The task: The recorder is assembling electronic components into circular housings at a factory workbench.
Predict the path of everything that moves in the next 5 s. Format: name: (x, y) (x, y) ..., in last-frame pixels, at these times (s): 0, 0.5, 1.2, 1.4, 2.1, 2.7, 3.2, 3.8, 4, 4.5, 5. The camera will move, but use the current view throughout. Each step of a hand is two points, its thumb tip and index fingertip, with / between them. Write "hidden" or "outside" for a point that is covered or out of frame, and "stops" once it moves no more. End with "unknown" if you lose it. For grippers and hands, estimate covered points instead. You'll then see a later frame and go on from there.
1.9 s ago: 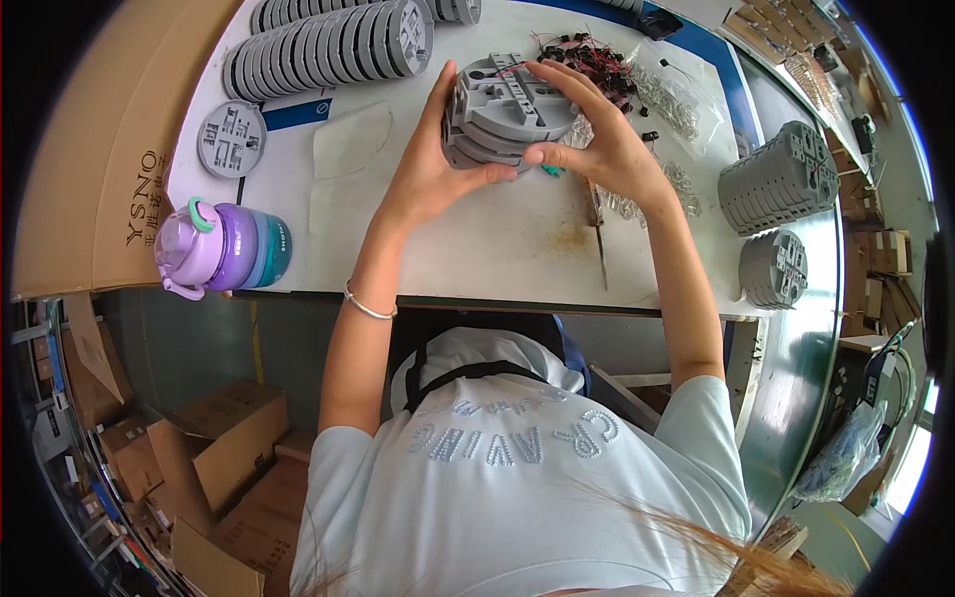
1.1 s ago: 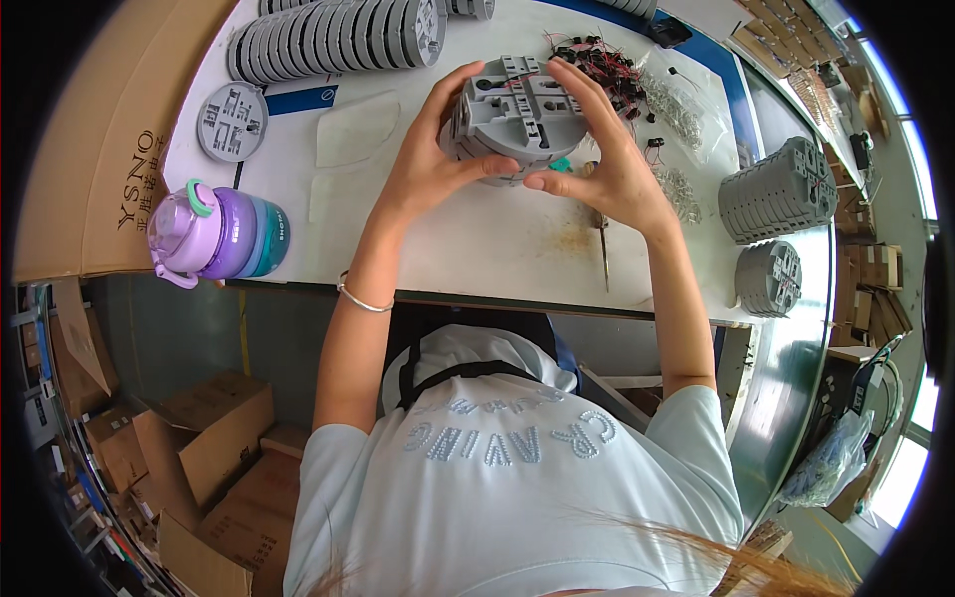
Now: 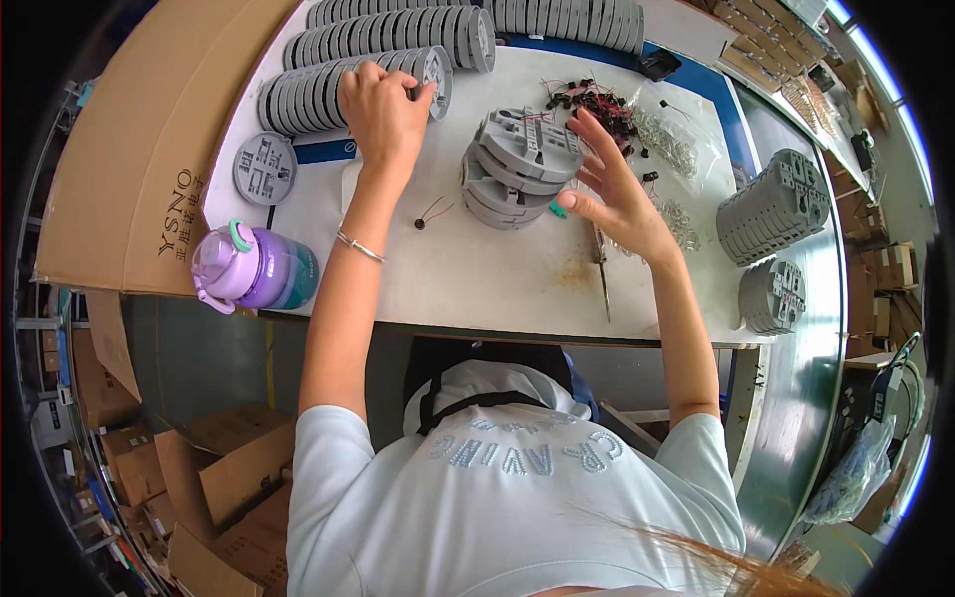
stack of gray round housings with wired buzzers: (528, 149) (536, 146) (518, 138) (555, 140) (562, 256) (527, 160) (522, 162) (511, 168) (507, 169) (511, 166) (525, 168)
left hand: (435, 86)/(412, 85) (437, 83)/(421, 73) (506, 217)/(454, 106) (505, 224)/(431, 103) (554, 282)/(538, 204) (520, 233)/(478, 109) (527, 238)/(488, 106) (504, 219)/(472, 114) (498, 215)/(468, 117) (493, 219)/(470, 120) (511, 230)/(481, 122)
right hand: (559, 200)/(579, 115) (539, 194)/(562, 135) (517, 190)/(551, 133) (547, 207)/(584, 137) (545, 319)/(579, 205) (540, 220)/(529, 112) (546, 220)/(516, 114) (512, 244)/(518, 113) (508, 244)/(529, 116) (512, 240)/(517, 142) (538, 230)/(537, 138)

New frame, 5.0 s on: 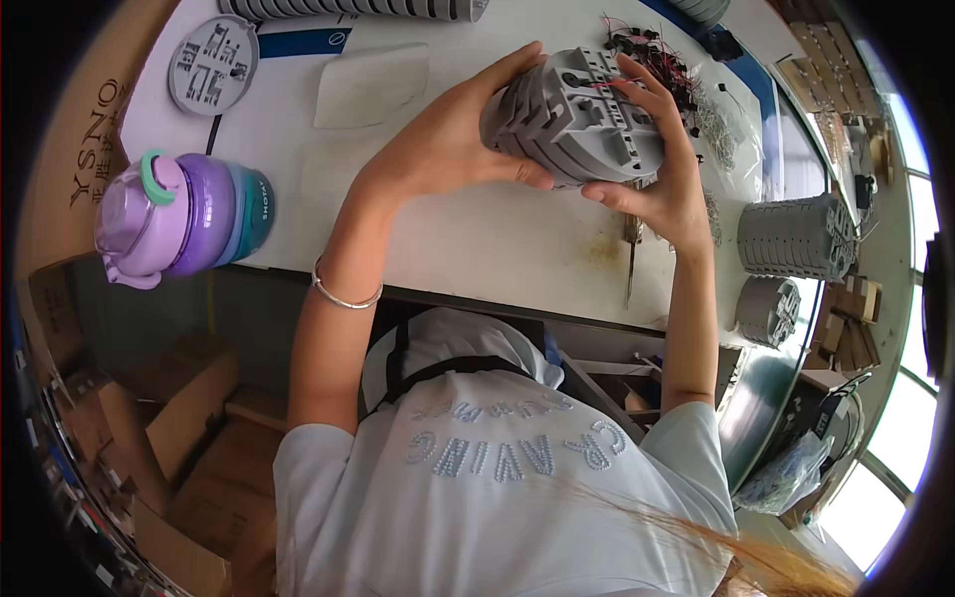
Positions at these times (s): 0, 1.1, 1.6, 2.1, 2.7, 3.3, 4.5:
left hand: (544, 188)/(533, 41) (552, 190)/(540, 48) (557, 184)/(535, 42) (556, 190)/(547, 45) (551, 190)/(544, 42) (549, 183)/(549, 46) (528, 200)/outside
right hand: (577, 196)/(608, 86) (566, 189)/(622, 76) (576, 181)/(642, 82) (580, 185)/(613, 74) (587, 187)/(616, 73) (584, 187)/(620, 76) (585, 210)/(672, 76)

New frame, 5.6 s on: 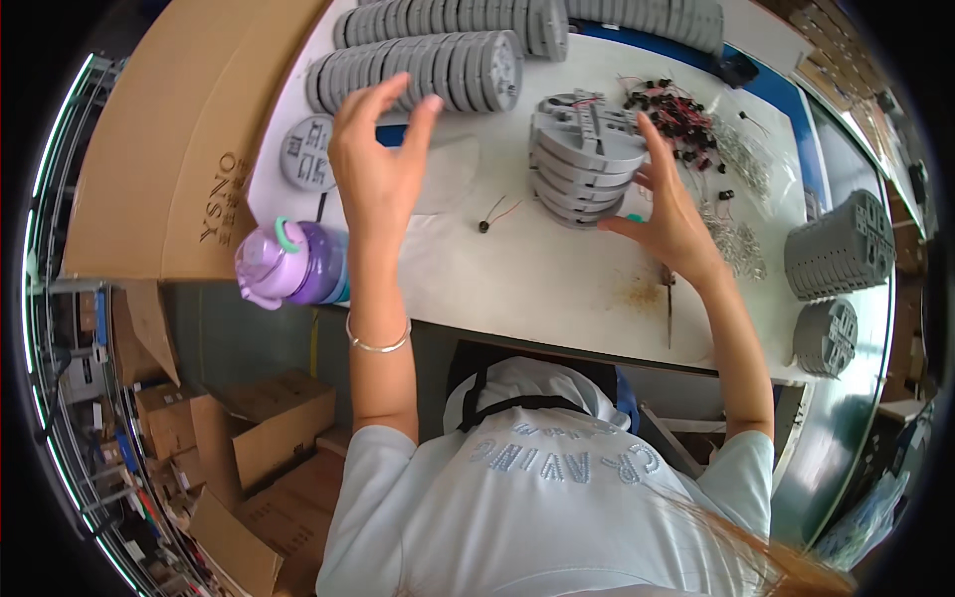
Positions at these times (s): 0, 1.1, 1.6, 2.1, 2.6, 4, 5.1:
left hand: (440, 116)/(401, 78) (566, 195)/(539, 92) (568, 199)/(509, 82) (572, 204)/(521, 82) (576, 206)/(538, 87) unknown
right hand: (607, 220)/(637, 115) (601, 202)/(618, 120) (607, 192)/(628, 114) (609, 202)/(618, 119) (610, 188)/(621, 121) (595, 209)/(632, 121) (596, 210)/(634, 115)

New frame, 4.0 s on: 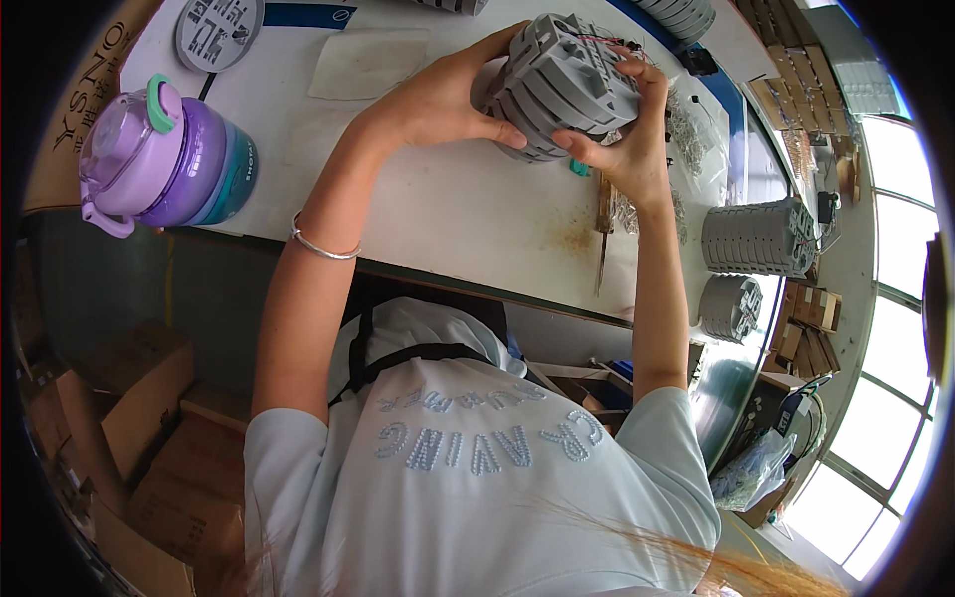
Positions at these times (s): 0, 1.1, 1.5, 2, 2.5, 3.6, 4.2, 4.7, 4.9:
stack of gray round housings with wired buzzers: (571, 78) (579, 80) (572, 82) (573, 80) (551, 76) (538, 68) (555, 77) (561, 76) (568, 79)
right hand: (550, 140)/(618, 67) (557, 140)/(625, 63) (553, 138)/(621, 67) (559, 142)/(614, 60) (543, 144)/(599, 62) (536, 145)/(599, 59) (578, 121)/(603, 49) (563, 136)/(604, 53) (565, 142)/(609, 58)

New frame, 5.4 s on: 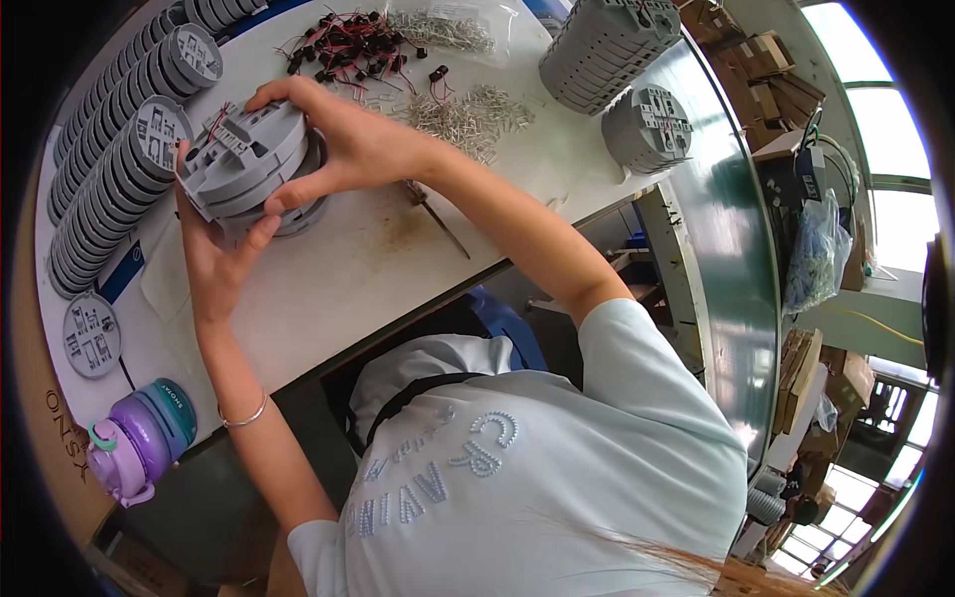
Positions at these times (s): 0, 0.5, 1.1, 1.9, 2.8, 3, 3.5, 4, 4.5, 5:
stack of gray round housings with wired buzzers: (246, 158) (261, 153) (266, 147) (261, 156) (269, 156) (267, 155) (269, 154) (267, 165) (267, 163) (257, 172)
left hand: (273, 211)/(195, 142) (331, 201)/(204, 168) (332, 189)/(199, 189) (335, 191)/(195, 183) (331, 197)/(209, 173) (326, 197)/(190, 182) (330, 198)/(178, 188) (324, 205)/(180, 201) (327, 201)/(199, 177) (331, 212)/(188, 184)
right hand: (279, 213)/(253, 110) (292, 176)/(274, 99) (306, 212)/(271, 91) (309, 208)/(278, 86) (324, 206)/(282, 84) (324, 215)/(279, 97) (313, 218)/(288, 87) (309, 225)/(278, 99) (319, 210)/(279, 103) (310, 217)/(267, 89)

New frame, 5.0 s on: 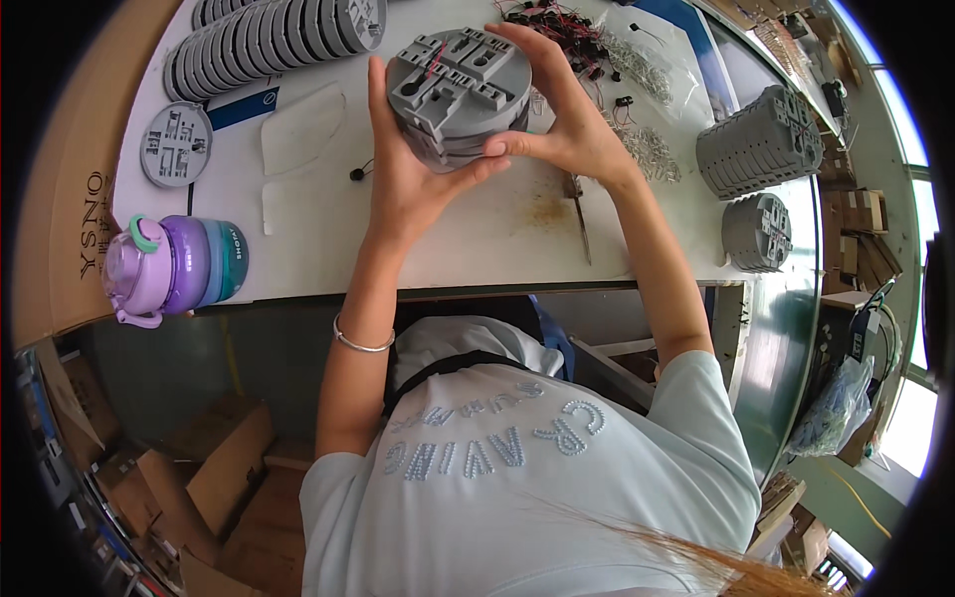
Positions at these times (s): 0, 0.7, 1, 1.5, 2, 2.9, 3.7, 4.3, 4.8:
single gray round housing: (366, 16) (366, 16) (366, 16) (366, 16) (366, 16) (366, 16) (366, 16) (366, 8) (394, 7)
left hand: (507, 161)/(380, 61) (485, 148)/(347, 70) (487, 147)/(353, 63) (508, 174)/(386, 62) (492, 154)/(395, 61) (499, 159)/(408, 62) (345, 125)/(207, 91) (360, 19)/outside (374, 16)/outside
right hand: (484, 155)/(503, 29) (483, 141)/(492, 45) (486, 144)/(495, 50) (508, 125)/(507, 39) (519, 145)/(521, 42) (519, 136)/(499, 59) (549, 117)/(540, 69) (578, 96)/(563, 83) (583, 93)/(568, 81)

